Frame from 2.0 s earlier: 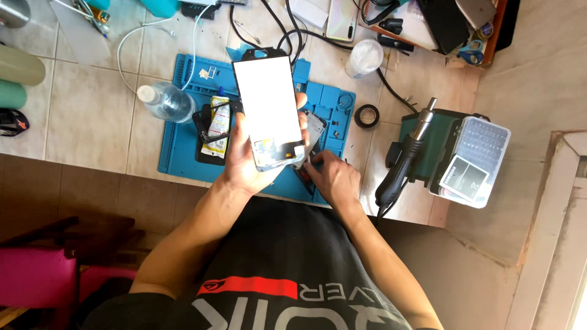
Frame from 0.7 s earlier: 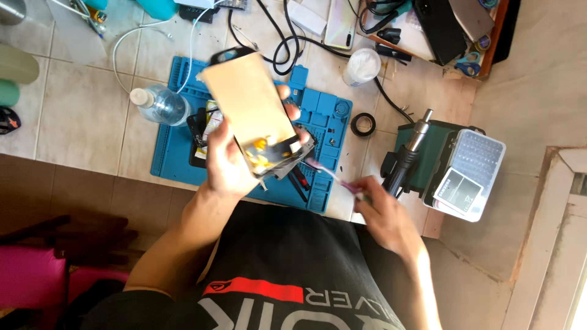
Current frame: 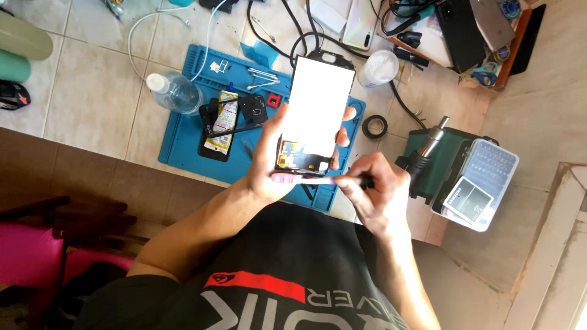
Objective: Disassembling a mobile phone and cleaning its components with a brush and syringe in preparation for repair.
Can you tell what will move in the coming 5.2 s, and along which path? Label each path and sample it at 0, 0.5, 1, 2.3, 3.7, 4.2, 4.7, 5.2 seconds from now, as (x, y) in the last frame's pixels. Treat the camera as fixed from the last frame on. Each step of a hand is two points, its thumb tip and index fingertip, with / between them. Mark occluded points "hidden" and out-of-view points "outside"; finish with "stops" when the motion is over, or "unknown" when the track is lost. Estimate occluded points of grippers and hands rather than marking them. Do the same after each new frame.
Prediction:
phone display panel with copper backing: (315, 113) (302, 108) (310, 111) (313, 114) (285, 109) (285, 106) (288, 109) (282, 110)
pink and white toothbrush: (327, 181) (343, 178) (339, 177) (323, 179) (350, 179) (362, 177) (383, 157) (340, 147)
left hand: (283, 105)/(348, 109) (271, 101)/(332, 90) (279, 107)/(335, 95) (280, 110)/(340, 104) (250, 101)/(318, 94) (250, 97)/(314, 81) (254, 105)/(310, 81) (265, 126)/(292, 93)
right hand: (334, 180)/(350, 177) (353, 180)/(369, 180) (346, 178)/(365, 177) (331, 176)/(349, 175) (359, 179)/(372, 180) (369, 176)/(381, 179) (403, 158)/(390, 163) (348, 162)/(345, 143)

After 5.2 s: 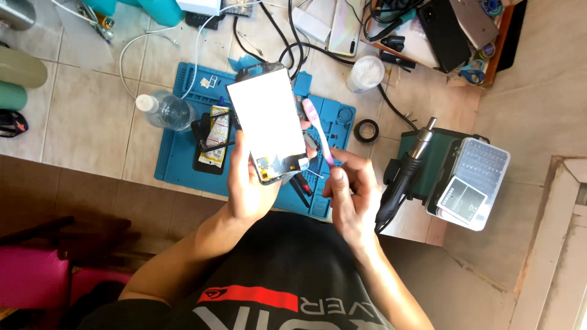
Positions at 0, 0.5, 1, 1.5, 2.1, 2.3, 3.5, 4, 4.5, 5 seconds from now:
phone display panel with copper backing: (268, 124) (286, 137) (273, 140) (271, 140) (279, 135) (280, 134) (281, 124) (281, 121) (267, 110) (272, 121)
pink and white toothbrush: (328, 156) (340, 142) (348, 147) (344, 162) (349, 162) (351, 164) (349, 174) (350, 171) (328, 178) (331, 185)
left hand: (251, 140)/(277, 106) (249, 134)/(301, 121) (232, 127)/(292, 133) (228, 126)/(280, 123) (221, 119)/(281, 119) (228, 121)/(284, 121) (252, 109)/(281, 119) (246, 114)/(274, 123) (239, 119)/(271, 103) (246, 137)/(256, 106)
right hand: (337, 170)/(334, 152) (351, 159)/(346, 136) (362, 151)/(350, 143) (355, 163)/(345, 155) (362, 166)/(355, 156) (363, 166)/(356, 156) (363, 176)/(356, 169) (362, 173)/(355, 163) (331, 196)/(332, 171) (332, 200)/(333, 172)

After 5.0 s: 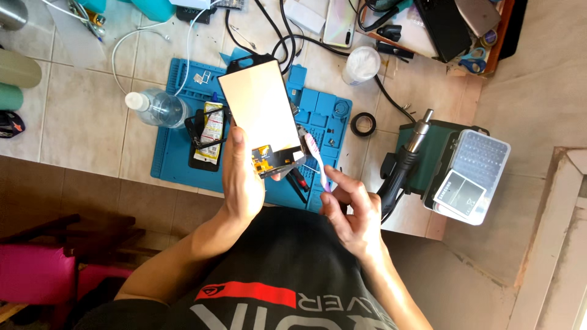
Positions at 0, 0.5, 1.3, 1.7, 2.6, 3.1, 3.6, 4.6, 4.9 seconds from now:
phone display panel with copper backing: (262, 116) (267, 123) (286, 133) (308, 152) (301, 151) (253, 154) (229, 157) (219, 150) (213, 153)
pink and white toothbrush: (325, 182) (320, 177) (327, 144) (332, 132) (314, 121) (335, 135) (305, 133) (279, 133) (290, 141)
left hand: (234, 134)/(247, 102) (244, 141)/(256, 108) (261, 148)/(284, 117) (271, 158)/(303, 137) (307, 164)/(301, 117) (220, 124)/(283, 127) (203, 128)/(266, 143) (197, 118)/(259, 141) (193, 122)/(255, 146)
right hand: (326, 196)/(327, 168) (320, 193)/(323, 165) (331, 163)/(332, 132) (336, 153)/(337, 122) (321, 137)/(322, 108) (344, 142)/(342, 133) (313, 136)/(316, 129) (284, 135)/(289, 130) (300, 147)/(306, 142)

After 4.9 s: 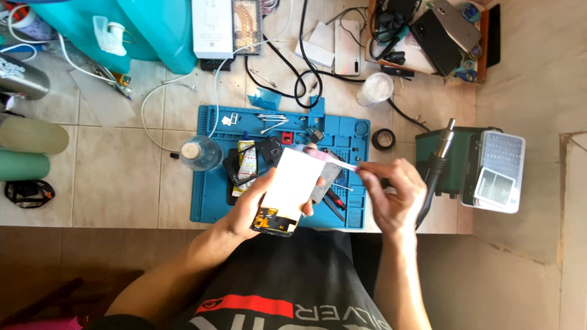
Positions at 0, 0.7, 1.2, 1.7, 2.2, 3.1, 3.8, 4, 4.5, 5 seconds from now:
phone display panel with copper backing: (288, 189) (274, 181) (282, 185) (306, 131) (271, 147) (251, 139) (259, 143) (256, 142) (267, 147) (263, 148)
pink and white toothbrush: (349, 167) (344, 167) (355, 149) (360, 146) (318, 176) (313, 181) (307, 171) (307, 170) (306, 155) (302, 151)
left hand: (270, 164)/(321, 176) (259, 148)/(308, 162) (275, 161)/(310, 163) (229, 141)/(299, 140) (229, 143)/(291, 116) (217, 136)/(244, 106) (225, 127)/(252, 106) (223, 124)/(251, 103) (247, 148)/(275, 128) (267, 140)/(283, 146)
right hand: (360, 171)/(363, 166) (349, 169)/(350, 162) (339, 156)/(335, 152) (342, 156)/(343, 166) (307, 179)/(304, 192) (318, 196)/(315, 174) (311, 186)/(308, 165) (311, 186)/(309, 165) (311, 170)/(308, 147) (309, 167)/(303, 144)

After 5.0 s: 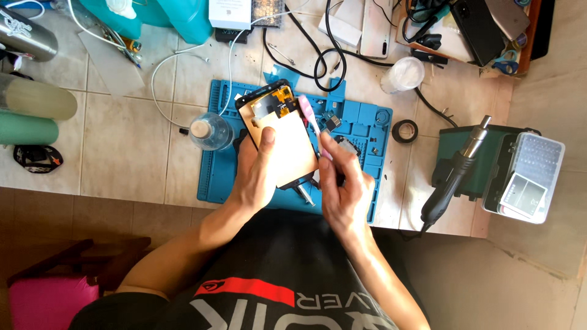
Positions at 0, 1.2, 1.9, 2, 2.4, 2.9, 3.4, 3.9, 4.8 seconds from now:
phone display panel with copper backing: (278, 135) (269, 124) (279, 137) (272, 129) (265, 121) (278, 125) (263, 145) (261, 152) (269, 170)
pink and white toothbrush: (320, 141) (331, 178) (328, 161) (328, 172) (332, 189) (332, 149) (339, 144) (344, 150) (339, 141)
left hand: (283, 127)/(299, 133) (260, 111)/(285, 111) (284, 127)/(297, 137) (279, 124)/(293, 133) (266, 119)/(283, 125) (268, 127)/(286, 128) (286, 157)/(287, 118) (290, 170)/(279, 124) (305, 176)/(289, 144)
right hand: (326, 158)/(322, 134) (336, 192)/(332, 172) (334, 176)/(330, 154) (333, 185)/(329, 166) (337, 203)/(333, 183) (313, 169)/(308, 170) (329, 160)/(312, 175) (316, 173)/(315, 173) (319, 168)/(319, 161)

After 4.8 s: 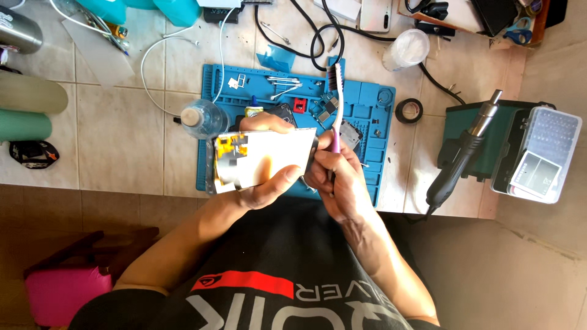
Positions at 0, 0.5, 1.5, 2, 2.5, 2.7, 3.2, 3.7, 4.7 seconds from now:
pink and white toothbrush: (337, 126) (334, 126) (337, 126) (348, 128) (351, 125) (343, 131) (349, 131) (357, 130) (341, 141)
left hand: (300, 165)/(282, 131) (296, 159)/(278, 129) (304, 156)/(290, 131) (303, 155)/(289, 129) (298, 154)/(285, 129) (297, 152)/(285, 126) (297, 156)/(281, 128) (290, 164)/(275, 120) (318, 198)/(269, 125)
right hand: (316, 155)/(316, 147) (315, 158)/(313, 150) (321, 141)/(315, 151) (316, 146)/(315, 148) (332, 137)/(316, 147) (314, 146)/(310, 154) (324, 145)/(316, 154) (334, 142)/(322, 144) (317, 151)/(309, 160)

